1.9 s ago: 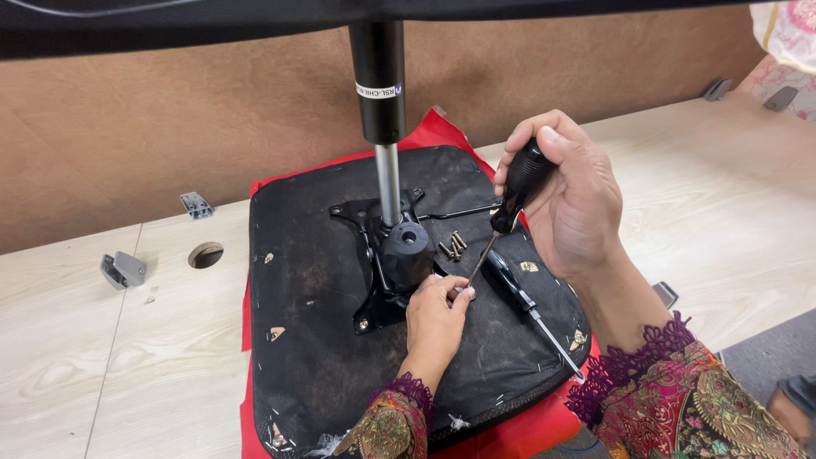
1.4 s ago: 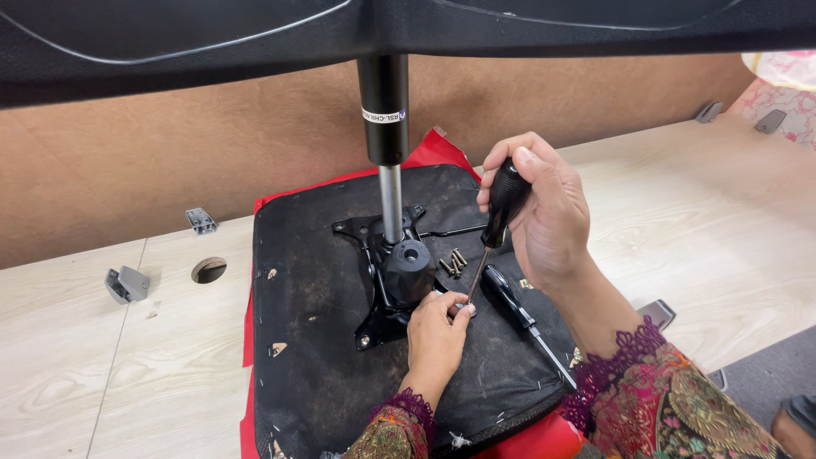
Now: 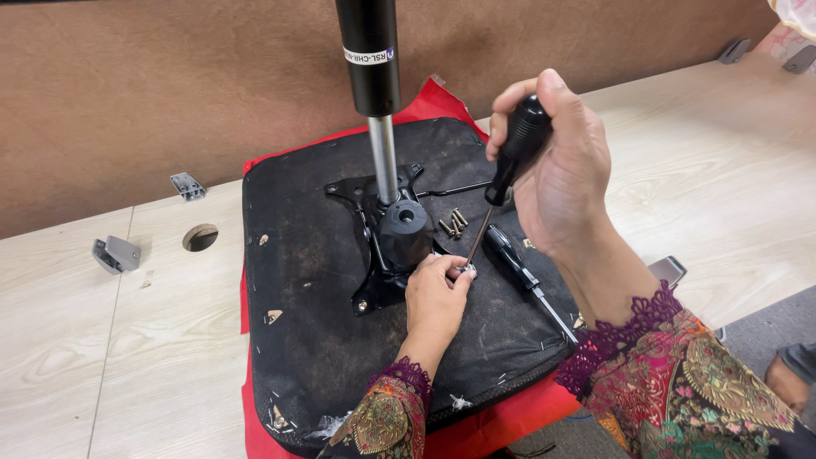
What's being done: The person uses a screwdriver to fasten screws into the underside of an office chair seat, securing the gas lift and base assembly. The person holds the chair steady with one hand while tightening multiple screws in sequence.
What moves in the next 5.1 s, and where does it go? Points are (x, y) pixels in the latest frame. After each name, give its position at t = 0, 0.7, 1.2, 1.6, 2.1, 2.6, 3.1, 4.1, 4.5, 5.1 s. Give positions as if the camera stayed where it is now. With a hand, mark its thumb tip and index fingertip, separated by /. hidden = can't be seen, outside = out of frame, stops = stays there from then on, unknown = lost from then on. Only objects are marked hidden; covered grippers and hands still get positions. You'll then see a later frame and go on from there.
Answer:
long black-handled screwdriver: (501, 182) (558, 158) (520, 205) (511, 205) (513, 200) (523, 181) (500, 178) (517, 171) (507, 187) (561, 150)
right hand: (559, 74)/(509, 107) (639, 29)/(596, 87) (546, 115)/(524, 152) (527, 124)/(508, 160) (516, 124)/(498, 164) (503, 147)/(511, 132) (476, 171)/(479, 121) (515, 144)/(524, 92) (516, 155)/(512, 95) (632, 66)/(586, 27)

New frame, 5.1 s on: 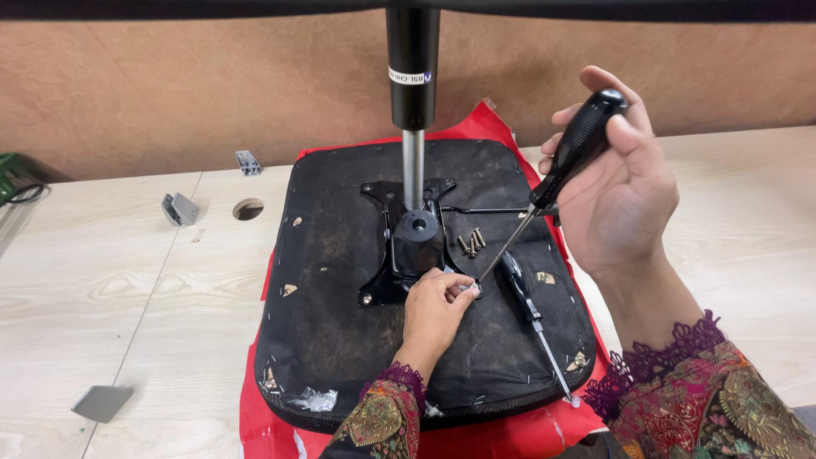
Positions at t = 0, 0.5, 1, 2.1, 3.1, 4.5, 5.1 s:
long black-handled screwdriver: (551, 185) (531, 206) (525, 213) (511, 205) (503, 218) (551, 206) (528, 212)
right hand: (623, 116)/(590, 74) (606, 127)/(551, 136) (597, 137)/(539, 152) (564, 114)/(524, 144) (527, 138)/(511, 165) (610, 109)/(604, 136) (588, 107)/(542, 158)

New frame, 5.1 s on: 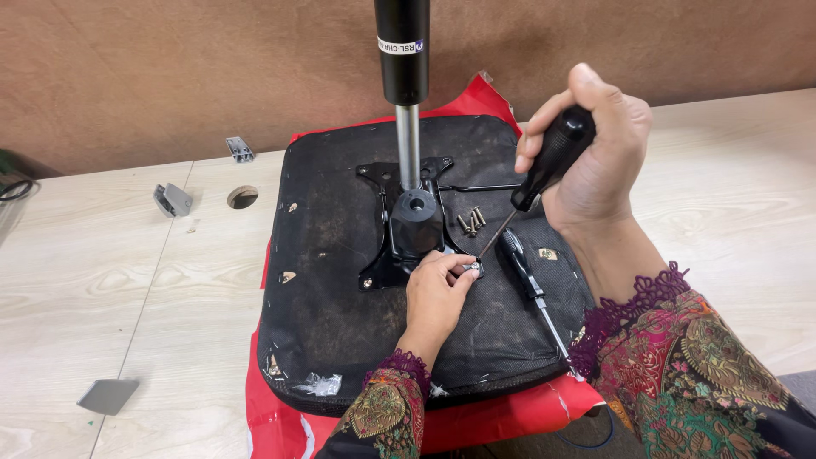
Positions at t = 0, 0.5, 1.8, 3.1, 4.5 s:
long black-handled screwdriver: (530, 187) (521, 198) (516, 183) (506, 190) (563, 148)
right hand: (591, 71)/(543, 130) (554, 97)/(524, 154) (552, 73)/(524, 123) (539, 87)/(514, 121) (588, 102)/(612, 60)

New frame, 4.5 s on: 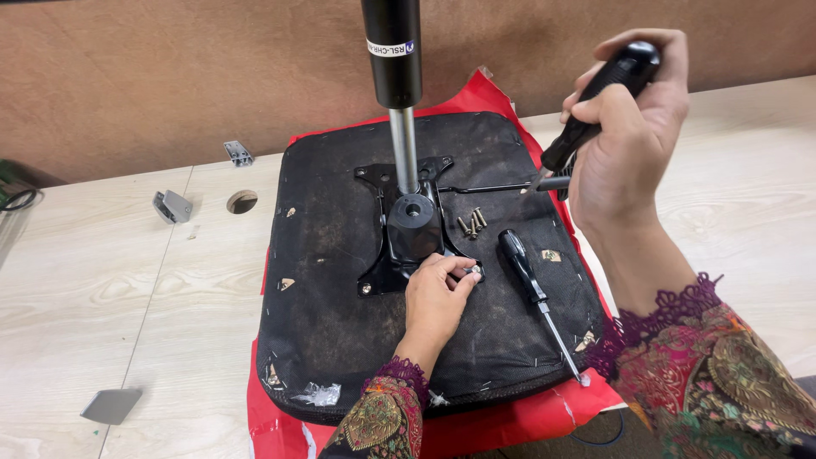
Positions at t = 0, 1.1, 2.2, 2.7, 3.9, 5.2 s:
long black-handled screwdriver: (562, 149) (505, 274) stops
screwdriver with ribbed black handle: (534, 289) (551, 279) (505, 209) (502, 211) (493, 214) (495, 216)
right hand: (588, 101)/(612, 57) (532, 285)/(536, 255) (500, 206)/(527, 164) (496, 209)/(525, 165) (486, 194)/(495, 151) (489, 178)/(492, 153)

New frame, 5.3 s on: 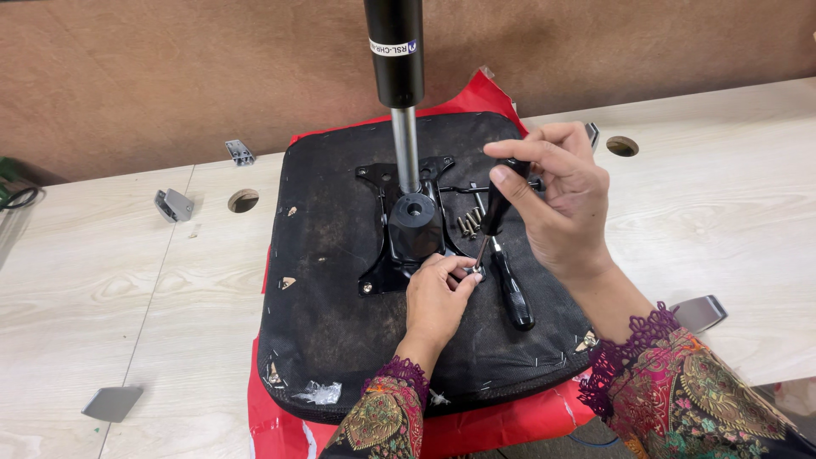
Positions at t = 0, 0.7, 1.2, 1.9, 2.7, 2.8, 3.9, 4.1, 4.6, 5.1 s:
right hand: (493, 172)/(492, 147) (518, 172)/(493, 162) (512, 165)/(491, 151) (520, 169)/(493, 155) (502, 174)/(486, 161) (477, 180)/(482, 161) (478, 180)/(478, 156) (495, 177)/(478, 161) (480, 180)/(480, 156) (473, 179)/(472, 162)

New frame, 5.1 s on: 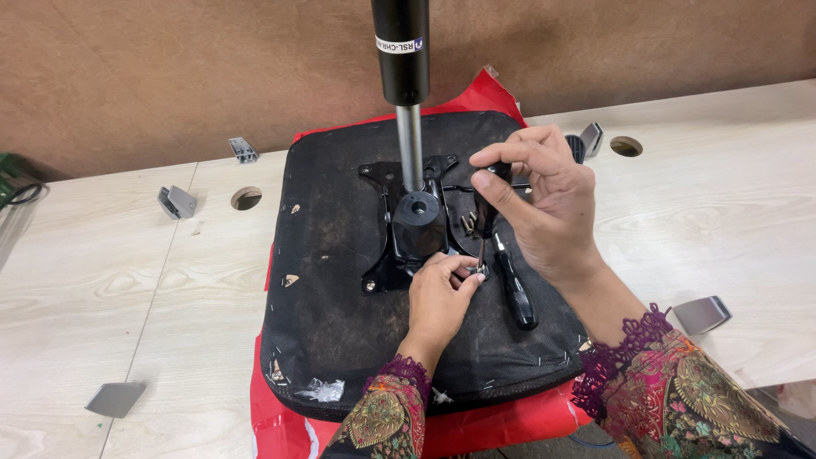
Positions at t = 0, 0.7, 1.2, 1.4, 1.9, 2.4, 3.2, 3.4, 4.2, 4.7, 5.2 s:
screwdriver with ribbed black handle: (487, 217) (489, 217) (493, 217) (494, 214) (492, 217) (495, 217) (490, 216) (491, 217) (580, 185) (529, 226) (517, 216)
left hand: (480, 279)/(477, 264) (480, 280)/(477, 267) (480, 280)/(477, 267) (480, 281)/(477, 266) (481, 286)/(478, 264) (480, 287)/(477, 267) (481, 286)/(478, 267) (481, 286)/(478, 267) (482, 272)/(481, 261) (487, 272)/(480, 267) (491, 292)/(476, 273)
right hand: (477, 179)/(477, 162) (484, 179)/(481, 161) (490, 181)/(485, 161) (520, 171)/(488, 155) (496, 181)/(485, 152) (485, 181)/(487, 154) (515, 172)/(484, 160) (485, 185)/(482, 162) (619, 155)/(628, 130) (539, 257)/(550, 238) (485, 268)/(492, 261)

